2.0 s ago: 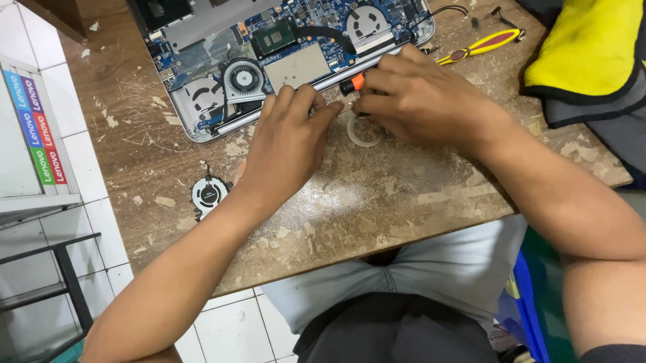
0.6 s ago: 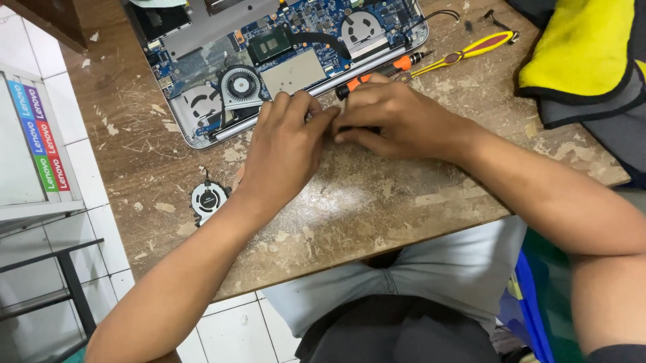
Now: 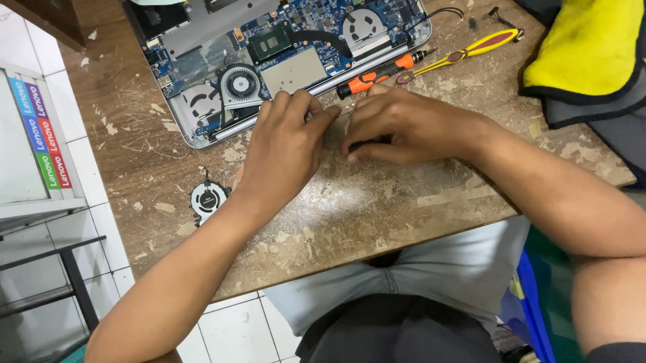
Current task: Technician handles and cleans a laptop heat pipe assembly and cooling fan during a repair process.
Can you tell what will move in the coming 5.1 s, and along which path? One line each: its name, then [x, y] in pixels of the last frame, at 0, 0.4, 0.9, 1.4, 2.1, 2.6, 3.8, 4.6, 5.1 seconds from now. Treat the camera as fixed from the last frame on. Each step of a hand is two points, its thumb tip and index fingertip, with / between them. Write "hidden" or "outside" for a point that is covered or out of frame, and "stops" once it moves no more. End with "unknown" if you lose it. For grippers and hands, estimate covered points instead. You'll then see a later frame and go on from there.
small black cleaning pad: [365, 143] [369, 134] [377, 123] [376, 123] [383, 134] [369, 114] [364, 114] [381, 131] [371, 111]
right hand: [349, 165]/[346, 159] [353, 154]/[351, 149] [364, 137]/[362, 137] [362, 140]/[364, 138] [371, 152]/[370, 145] [364, 115]/[364, 115] [362, 113]/[361, 110] [369, 151]/[360, 141] [354, 118]/[354, 118]

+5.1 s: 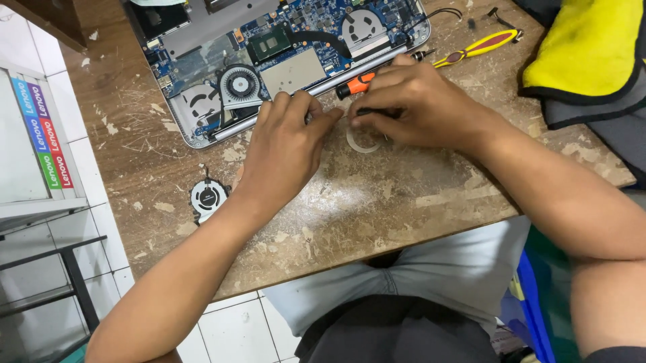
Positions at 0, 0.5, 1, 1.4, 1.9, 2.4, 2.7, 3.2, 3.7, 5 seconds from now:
small black cleaning pad: [369, 112] [364, 129] [374, 139] [384, 118] [386, 139] [370, 124] [385, 141] [363, 119] [360, 120] [381, 128]
right hand: [352, 119]/[352, 119] [342, 145]/[343, 142] [357, 158]/[356, 155] [373, 132]/[368, 130] [377, 155]/[373, 150] [365, 126]/[366, 125] [375, 155]/[367, 153] [362, 110]/[361, 115] [359, 106]/[365, 113] [369, 140]/[367, 140]

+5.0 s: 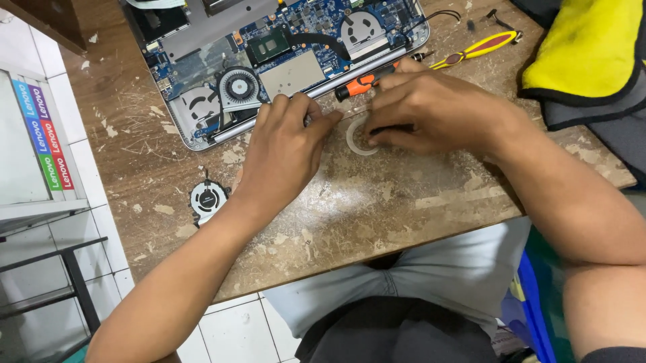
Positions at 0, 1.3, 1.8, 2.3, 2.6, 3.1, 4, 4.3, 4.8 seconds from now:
small black cleaning pad: [382, 130] [366, 128] [389, 131] [363, 134] [370, 144] [380, 122] [380, 120] [374, 126] [367, 129]
right hand: [370, 142]/[368, 142] [346, 147]/[345, 141] [377, 148]/[373, 144] [345, 150]/[347, 149] [355, 163]/[352, 160] [370, 130]/[366, 129] stops

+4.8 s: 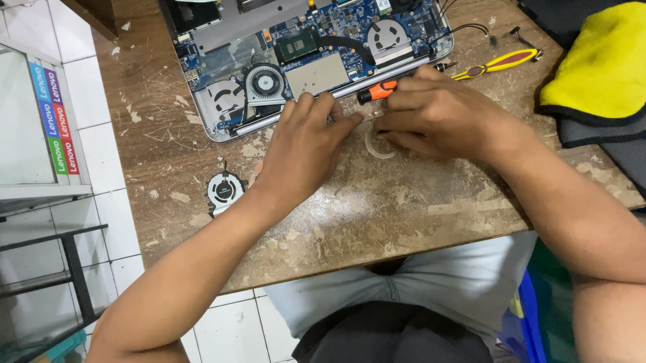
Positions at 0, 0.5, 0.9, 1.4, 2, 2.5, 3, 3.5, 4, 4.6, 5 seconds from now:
copper heat pipe assembly with cooling fan: [225, 191] [225, 190] [225, 191] [226, 190] [222, 179] stops
small black cleaning pad: [386, 132] [384, 139] [393, 140] [390, 125] [397, 154] [395, 133] [381, 130] [387, 149] [385, 122] [403, 145] [405, 141]
right hand: [386, 131]/[383, 131] [382, 132]/[378, 138] [382, 148]/[379, 146] [387, 125]/[381, 124] [388, 170]/[379, 163] [386, 140]/[383, 138] [372, 135]/[371, 130] [370, 168]/[366, 162] [369, 132]/[371, 126] [394, 152]/[392, 152] [393, 150]/[387, 150]

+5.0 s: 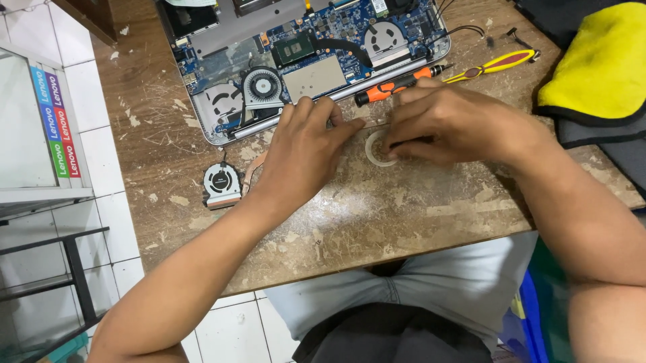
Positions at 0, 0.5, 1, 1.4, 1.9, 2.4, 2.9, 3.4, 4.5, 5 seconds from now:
small black cleaning pad: [402, 143] [399, 134] [400, 155] [395, 128] [374, 138] [389, 154] [406, 143] [393, 131] [392, 126] [402, 141]
right hand: [390, 153]/[384, 152] [388, 139]/[384, 137] [391, 173]/[394, 167] [383, 135]/[383, 128] [363, 143]/[363, 140] [377, 173]/[371, 171] [398, 159]/[395, 155] [387, 124]/[386, 126] [384, 126]/[383, 123] [391, 155]/[382, 149]

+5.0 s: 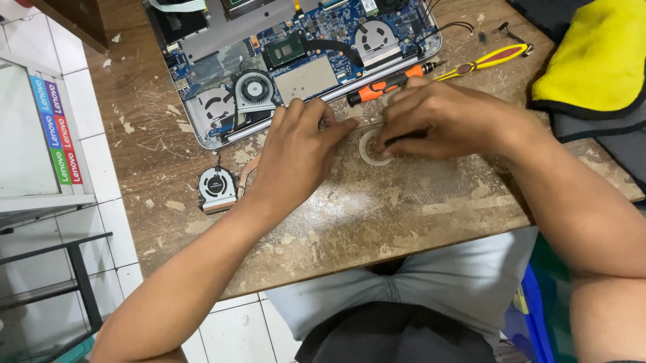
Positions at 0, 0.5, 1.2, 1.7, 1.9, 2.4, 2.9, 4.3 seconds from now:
small black cleaning pad: [395, 140] [397, 145] [395, 146] [396, 147] [394, 141] [384, 124] [402, 128] [375, 148]
left hand: [343, 141]/[354, 119] [344, 140]/[354, 119] [347, 138]/[355, 118] [345, 138]/[354, 119] [347, 137]/[354, 119] [345, 139]/[354, 119] [349, 137]/[355, 118] [342, 132]/[351, 132]
right hand: [384, 154]/[375, 149] [385, 162]/[379, 158] [385, 166]/[378, 159] [386, 166]/[380, 158] [383, 159]/[376, 152] [364, 138]/[364, 135] [389, 142]/[388, 141] [354, 163]/[352, 159]

